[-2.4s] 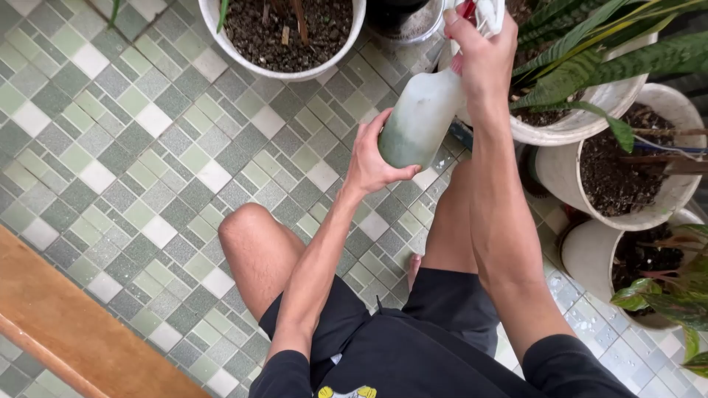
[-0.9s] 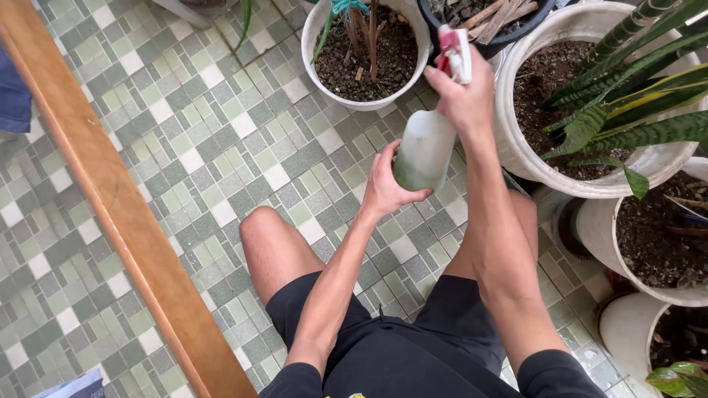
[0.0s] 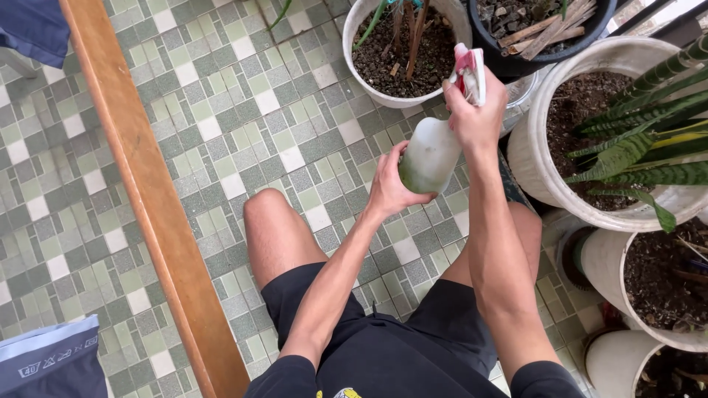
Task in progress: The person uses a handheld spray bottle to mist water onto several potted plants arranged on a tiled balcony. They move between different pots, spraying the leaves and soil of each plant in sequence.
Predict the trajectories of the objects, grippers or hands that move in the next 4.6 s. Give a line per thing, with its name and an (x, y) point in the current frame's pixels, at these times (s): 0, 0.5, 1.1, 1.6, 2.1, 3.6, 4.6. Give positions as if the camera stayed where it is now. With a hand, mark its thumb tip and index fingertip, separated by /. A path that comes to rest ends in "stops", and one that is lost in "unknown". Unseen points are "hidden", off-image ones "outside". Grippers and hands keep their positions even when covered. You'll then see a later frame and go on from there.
translucent spray bottle with pink and white trigger: (440, 139) (490, 124) (496, 157) (492, 152) (457, 164) (391, 143) outside
left hand: (434, 198)/(408, 143) (470, 186)/(449, 127) (472, 209)/(463, 156) (467, 204)/(458, 153) (445, 221)/(433, 167) (424, 79)/(377, 52) outside
right hand: (449, 83)/(451, 87) (516, 54)/(531, 52) (527, 95)/(536, 111) (528, 92)/(531, 104) (453, 130)/(476, 114) (361, 181)/(392, 148) outside

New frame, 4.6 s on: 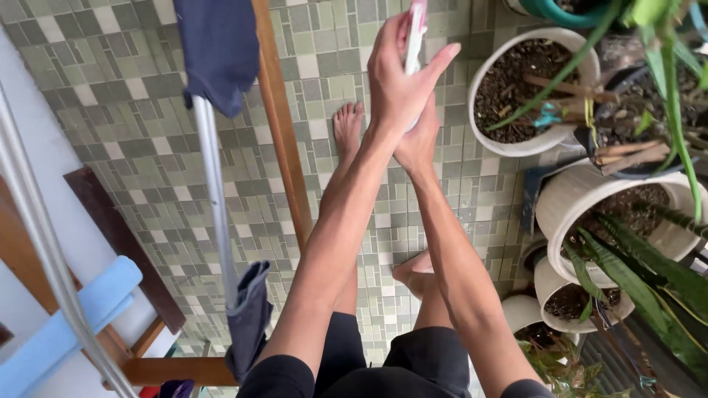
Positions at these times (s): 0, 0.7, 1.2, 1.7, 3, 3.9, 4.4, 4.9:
translucent spray bottle with pink and white trigger: (412, 94) outside outside outside outside outside outside outside
left hand: (454, 48)/(418, 22) outside outside outside outside outside outside outside
right hand: (384, 121)/(413, 94) (356, 17)/outside outside outside outside (340, 4)/outside (343, 13)/outside (352, 23)/outside

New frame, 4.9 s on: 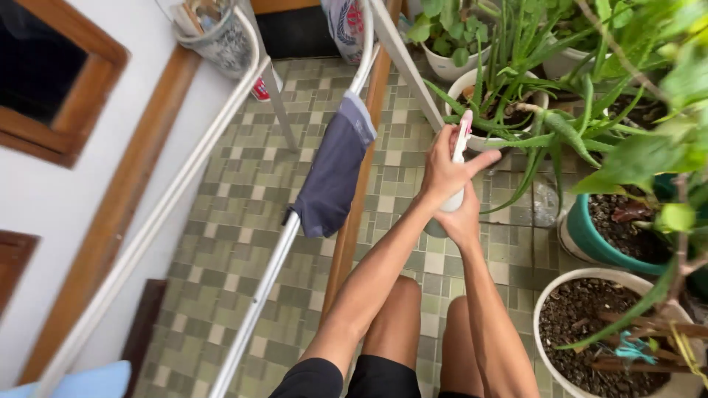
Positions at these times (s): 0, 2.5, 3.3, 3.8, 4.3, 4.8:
translucent spray bottle with pink and white trigger: (451, 188) (451, 209) (442, 166) (420, 161) (421, 155) (416, 147)
left hand: (497, 157)/(466, 136) (275, 106)/(255, 79) (475, 123)/(458, 126) (439, 116)/(427, 122) (435, 108)/(423, 114) (432, 108)/(411, 96)
right hand: (422, 206)/(449, 175) (420, 223)/(457, 195) (422, 176)/(439, 165) (402, 177)/(418, 154) (401, 171)/(420, 140) (393, 167)/(411, 129)

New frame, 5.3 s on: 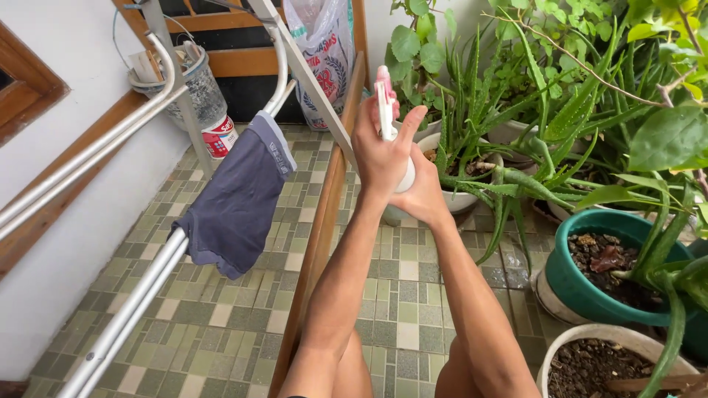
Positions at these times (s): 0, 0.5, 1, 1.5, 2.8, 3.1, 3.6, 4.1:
translucent spray bottle with pink and white trigger: (398, 164) (432, 192) (453, 190) (436, 190) outside outside outside outside
left hand: (420, 110)/(395, 110) (488, 159)/(465, 135) (509, 154)/(487, 157) (467, 154)/(450, 160) outside outside outside outside
right hand: (374, 188)/(390, 151) (407, 200)/(422, 187) (426, 199)/(446, 194) (411, 216)/(442, 196) unknown

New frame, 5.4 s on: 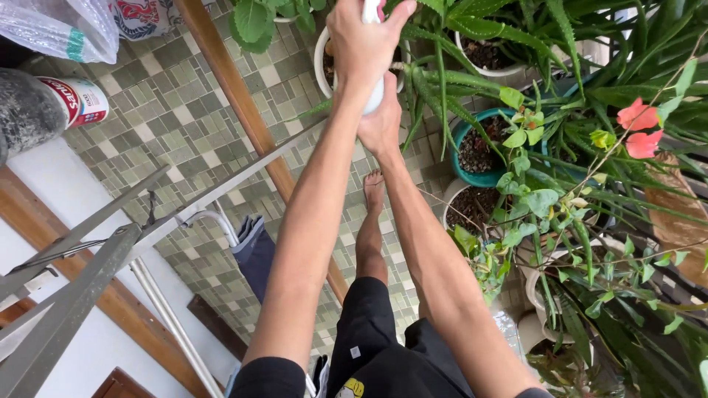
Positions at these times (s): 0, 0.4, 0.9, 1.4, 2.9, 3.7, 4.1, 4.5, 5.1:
translucent spray bottle with pink and white trigger: (372, 83) (389, 92) (403, 106) (351, 124) (344, 187) (347, 185) (348, 187) (348, 188) (341, 192)
left hand: (413, 7)/(385, 14) (462, 44)/(427, 31) (476, 57)/(442, 36) (370, 61)/(348, 65) (368, 217)/(324, 183) (369, 215)/(327, 179) (369, 219)/(327, 177) (365, 222)/(331, 174) (301, 193)/(335, 183)
right hand: (341, 101)/(373, 73) (363, 124)/(391, 97) (377, 142)/(403, 112) (340, 163)/(355, 118) (332, 143)/(345, 141) (329, 136)/(350, 137) (335, 146)/(349, 142) (337, 143)/(351, 142) (337, 164)/(337, 143)

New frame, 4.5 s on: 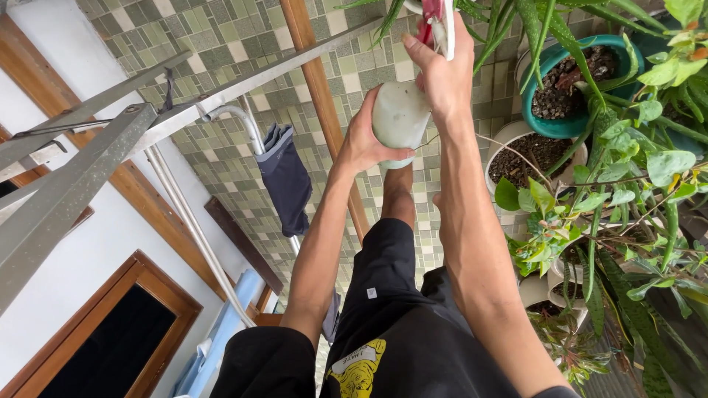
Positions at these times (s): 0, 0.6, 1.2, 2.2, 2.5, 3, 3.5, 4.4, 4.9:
translucent spray bottle with pink and white trigger: (404, 106) (394, 110) (372, 119) (376, 117) (385, 113) (399, 123) (407, 129) (418, 112) (471, 114)
left hand: (414, 152)/(383, 85) (343, 105)/(382, 99) (329, 146)/(330, 124) (342, 142)/(342, 110) (356, 151)/(351, 122) (371, 128)/(384, 126) (383, 135)/(400, 135) (371, 105)/(388, 96) (432, 93)/(440, 101)
right hand: (407, 39)/(425, 41) (404, 68)/(411, 36) (398, 46)/(406, 40) (395, 59)/(401, 17) (395, 14)/(409, 32) (389, 22)/(405, 31) (397, 41)/(416, 42) (454, 10)/(468, 14) (567, 28)/(568, 44)

